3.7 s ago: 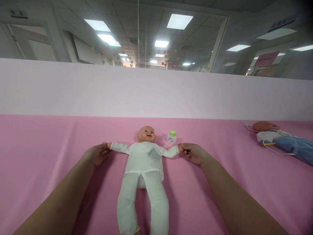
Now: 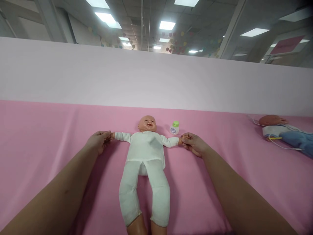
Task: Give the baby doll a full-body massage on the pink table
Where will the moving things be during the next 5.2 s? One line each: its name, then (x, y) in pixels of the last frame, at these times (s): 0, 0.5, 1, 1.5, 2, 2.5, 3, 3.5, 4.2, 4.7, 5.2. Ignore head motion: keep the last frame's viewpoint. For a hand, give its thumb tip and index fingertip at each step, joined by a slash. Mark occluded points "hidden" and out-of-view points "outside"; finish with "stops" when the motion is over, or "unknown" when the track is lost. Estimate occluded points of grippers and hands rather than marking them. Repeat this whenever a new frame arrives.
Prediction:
right hand: (181, 139)/(183, 138) (183, 138)/(180, 134) (181, 136)/(183, 140) (183, 139)/(182, 136) (182, 134)/(186, 139) (184, 136)/(183, 132) (178, 138)/(179, 135) (174, 136)/(175, 129) (160, 151)/(152, 147) (176, 134)/(178, 130) (179, 132)/(185, 127)

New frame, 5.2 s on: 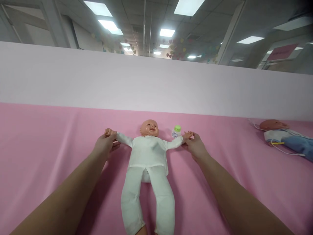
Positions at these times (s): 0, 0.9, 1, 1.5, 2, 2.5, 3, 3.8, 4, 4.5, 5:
left hand: (119, 135)/(116, 134) (138, 150)/(140, 149) (136, 144)/(136, 142) (119, 137)/(118, 139) (137, 145)/(136, 140) (137, 150)/(142, 149) (124, 135)/(121, 137) (138, 151)/(140, 144) (135, 153)/(142, 149) (132, 141)/(129, 139) unknown
right hand: (182, 137)/(187, 131) (163, 153)/(159, 144) (170, 144)/(171, 133) (181, 140)/(191, 136) (170, 148)/(172, 132) (162, 160)/(153, 159) (182, 136)/(183, 137) (161, 157)/(154, 151) (161, 160)/(152, 157) (170, 144)/(170, 137) (181, 138)/(181, 139)

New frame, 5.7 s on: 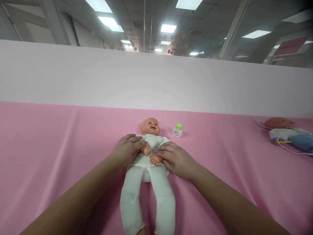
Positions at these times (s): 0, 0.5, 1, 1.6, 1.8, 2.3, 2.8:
left hand: (140, 148)/(146, 143) (135, 142)/(138, 135) (120, 133)/(119, 134) (139, 147)/(144, 140) (139, 150)/(146, 145) (125, 135)/(124, 137) (119, 135)/(118, 136)
right hand: (162, 157)/(155, 157) (170, 149)/(165, 141) unknown

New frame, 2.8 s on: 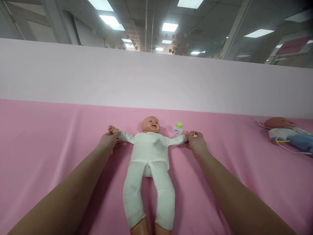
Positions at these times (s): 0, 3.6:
left hand: (121, 133)/(120, 133) (92, 224)/(89, 202)
right hand: (187, 132)/(193, 130) (176, 136)/(182, 126)

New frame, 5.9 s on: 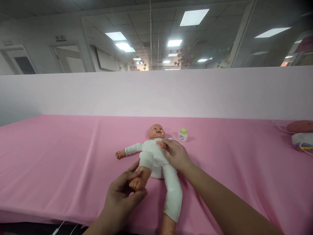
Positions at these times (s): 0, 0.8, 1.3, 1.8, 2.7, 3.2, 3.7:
left hand: (144, 189)/(140, 173) (143, 205)/(142, 187) unknown
right hand: (165, 149)/(160, 142) (180, 138)/(180, 133) (188, 142)/(190, 141) (168, 150)/(163, 143) (183, 139)/(186, 133) (190, 144)/(196, 142) (183, 137)/(189, 129)

